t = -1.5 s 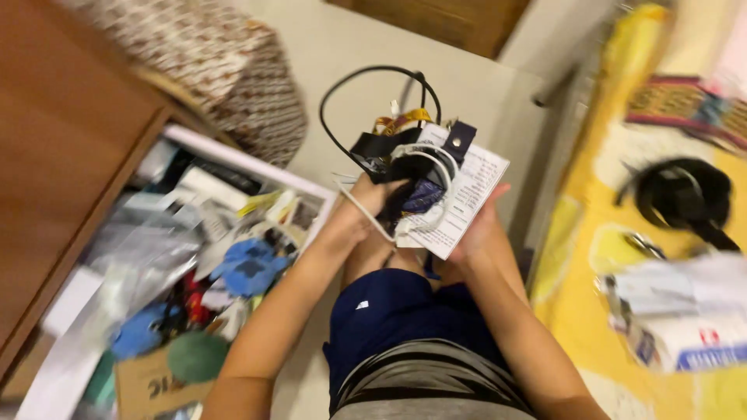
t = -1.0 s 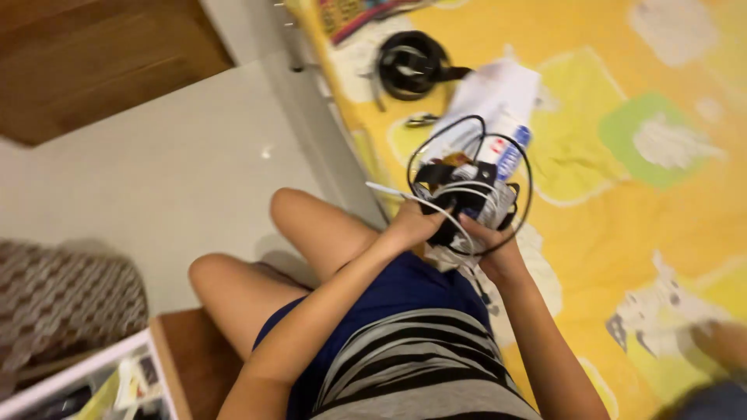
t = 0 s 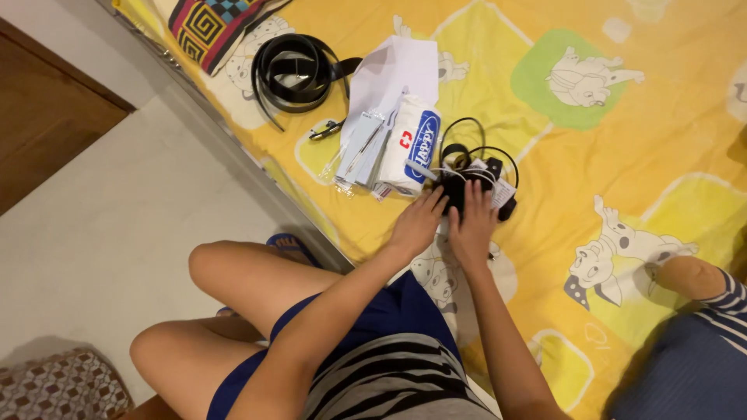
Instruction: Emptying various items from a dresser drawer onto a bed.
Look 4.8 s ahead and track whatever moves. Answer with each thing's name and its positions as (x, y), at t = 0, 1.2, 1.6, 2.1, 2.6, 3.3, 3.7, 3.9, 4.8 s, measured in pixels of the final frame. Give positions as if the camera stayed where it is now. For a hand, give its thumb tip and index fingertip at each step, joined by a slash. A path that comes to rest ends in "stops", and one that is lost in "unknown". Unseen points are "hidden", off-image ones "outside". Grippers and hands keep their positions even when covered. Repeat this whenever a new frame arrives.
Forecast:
bundle of cables and papers: (469, 187) hidden hidden hidden hidden (508, 210) (508, 210) (508, 210) hidden
blue Stitch plush toy: hidden outside outside outside outside (256, 275) (365, 133) (371, 130) (340, 197)
green spray can with white cap: hidden outside outside outside outside (207, 318) (331, 117) (348, 107) (304, 189)
left hand: (437, 219)/(443, 197) outside outside outside outside (270, 318)/(273, 301) (349, 143)/(330, 128) (361, 139)/(344, 110) (182, 336)/(155, 329)
right hand: (456, 208)/(475, 181) outside outside outside outside (288, 244)/(285, 214) (376, 148)/(383, 111) (390, 152)/(399, 125) (191, 312)/(164, 293)

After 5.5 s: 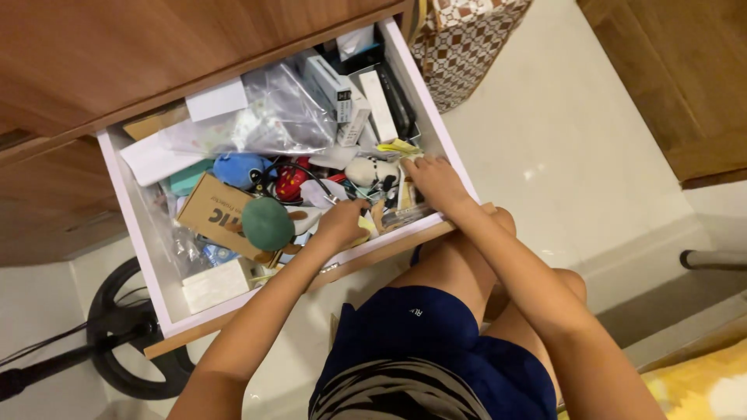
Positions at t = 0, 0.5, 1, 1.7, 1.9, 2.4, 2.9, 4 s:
brown TBTIC cardboard box: (222, 216) (222, 216) (222, 216) (222, 216) (222, 216) (222, 216) (231, 218) (187, 211)
folded yellow paper: (365, 228) (365, 228) (339, 234) (258, 202) (234, 205) (254, 218) (331, 211) (340, 236)
left hand: (365, 230)/(366, 204) (338, 233)/(345, 208) (323, 230)/(325, 218) (254, 201)/(237, 193) (234, 199)/(215, 190) (256, 220)/(222, 189) (222, 233)/(217, 240) (148, 223)/(148, 226)
right hand: (423, 191)/(407, 167) (398, 199)/(389, 183) (352, 235)/(368, 225) (325, 196)/(334, 188) (312, 210)/(320, 190) (285, 199)/(287, 179) (276, 234)/(259, 196) (278, 215)/(263, 193)

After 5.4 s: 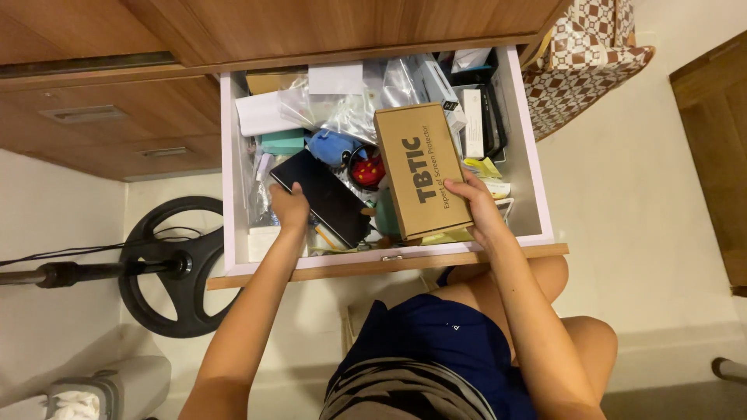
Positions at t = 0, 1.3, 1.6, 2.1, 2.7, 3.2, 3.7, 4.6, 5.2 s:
brown TBTIC cardboard box: (423, 170) (655, 386) outside outside outside outside outside hidden hidden
black-screened tablet: (322, 197) (593, 327) outside outside outside hidden hidden hidden hidden
green and yellow deer plush toy: (386, 215) (386, 215) (386, 215) (386, 215) (386, 215) (386, 215) (386, 215) (386, 226) (408, 204)
left hand: (297, 184)/(283, 187) (628, 294)/(634, 296) outside outside outside outside (657, 411)/(690, 379) (395, 244)/(384, 206) (350, 219)/(346, 218)
right hand: (449, 183)/(443, 165) (668, 418)/(671, 387) outside outside outside outside outside (425, 247)/(414, 221) (407, 218)/(424, 185)

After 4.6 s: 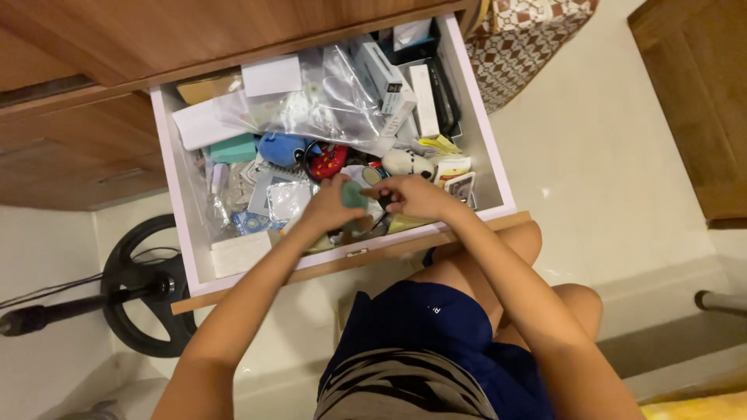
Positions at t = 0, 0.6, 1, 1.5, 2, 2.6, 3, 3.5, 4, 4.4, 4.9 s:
green and yellow deer plush toy: (355, 198) (364, 171) (380, 163) (402, 151) (400, 164) (451, 138) (468, 166) (453, 149) (469, 151) (436, 155) (434, 148)
folded yellow paper: (409, 222) (409, 222) (409, 222) (409, 222) (409, 222) (409, 222) (407, 194) (419, 154) (434, 155) (401, 162) (398, 157)
folded yellow paper: hidden (317, 236) (317, 236) (316, 233) (331, 183) (418, 142) (434, 150) (426, 139) (440, 137) (405, 142) (402, 133)
clear plastic bag with white label: (313, 99) (313, 99) (313, 99) (313, 99) (313, 99) (313, 99) (313, 99) (313, 99) (313, 99) (319, 95) (311, 144)
left hand: (362, 214)/(347, 179) (318, 197)/(316, 198) (317, 233)/(313, 227) (304, 232)/(322, 218) (318, 189)/(315, 181) (398, 214)/(387, 214) (390, 194)/(382, 192) (365, 177)/(362, 151) (356, 199)/(358, 191) (331, 144)/(329, 146) (301, 175)/(294, 148)
right hand: (389, 210)/(375, 187) (363, 183)/(377, 149) (377, 167)/(399, 143) (401, 153)/(413, 133) (409, 166)/(401, 158) (461, 135)/(459, 126) (475, 168)/(467, 149) (456, 157)/(451, 142) (485, 146)/(470, 140) (448, 150)/(439, 142) (449, 143)/(442, 130)

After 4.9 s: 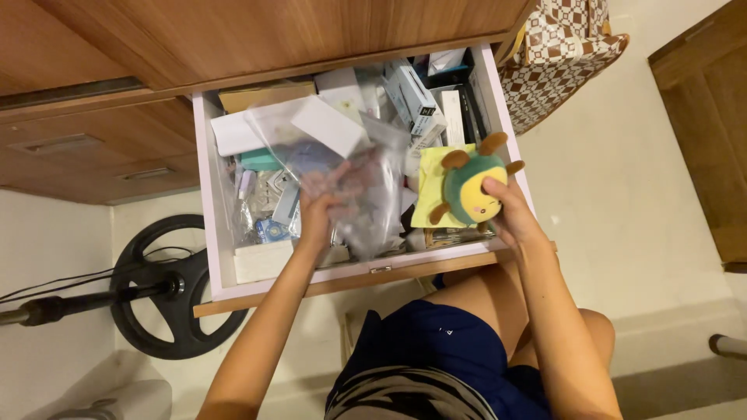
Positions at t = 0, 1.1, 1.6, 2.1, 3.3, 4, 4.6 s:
green and yellow deer plush toy: (475, 187) outside outside outside outside stops
folded yellow paper: (437, 190) outside outside hidden hidden hidden hidden
folded yellow paper: (437, 165) outside outside hidden hidden hidden hidden
clear plastic bag with white label: (341, 163) outside outside outside outside stops
gray glasses case: hidden hidden hidden hidden hidden (433, 167) (390, 151)
white and green printed pouch: hidden hidden hidden hidden hidden (368, 157) (371, 195)
left hand: (333, 196)/(329, 168) outside outside outside outside (411, 220)/(412, 190) (352, 212)/(361, 210)
right hand: (487, 181)/(476, 165) outside outside outside outside (520, 247)/(514, 230) (414, 168)/(412, 149)

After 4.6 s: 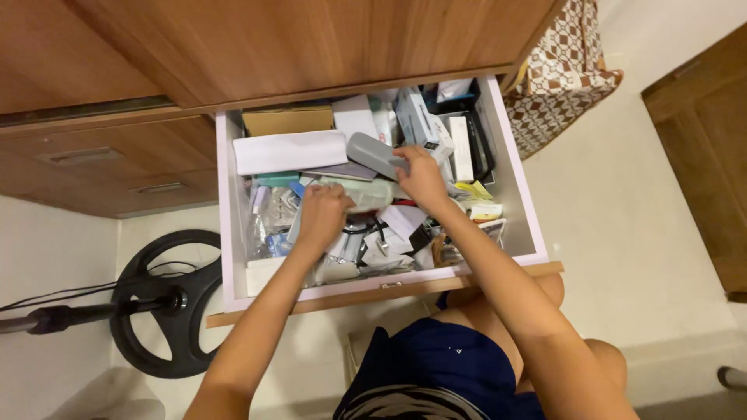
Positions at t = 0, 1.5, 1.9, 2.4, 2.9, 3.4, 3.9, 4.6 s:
white and green printed pouch: (357, 194) (345, 204) (469, 203) (600, 275) (699, 415) outside outside outside
flat beige packet: (343, 171) (387, 201) (402, 165) (532, 213) outside hidden hidden hidden
left hand: (340, 209)/(349, 208) (359, 207)/(341, 182) (437, 215)/(406, 180) (553, 290)/(545, 271) (651, 408)/(647, 385) outside outside outside
right hand: (397, 170)/(395, 153) (422, 241)/(405, 219) (469, 229)/(472, 216) (591, 307)/(595, 289) outside outside outside outside

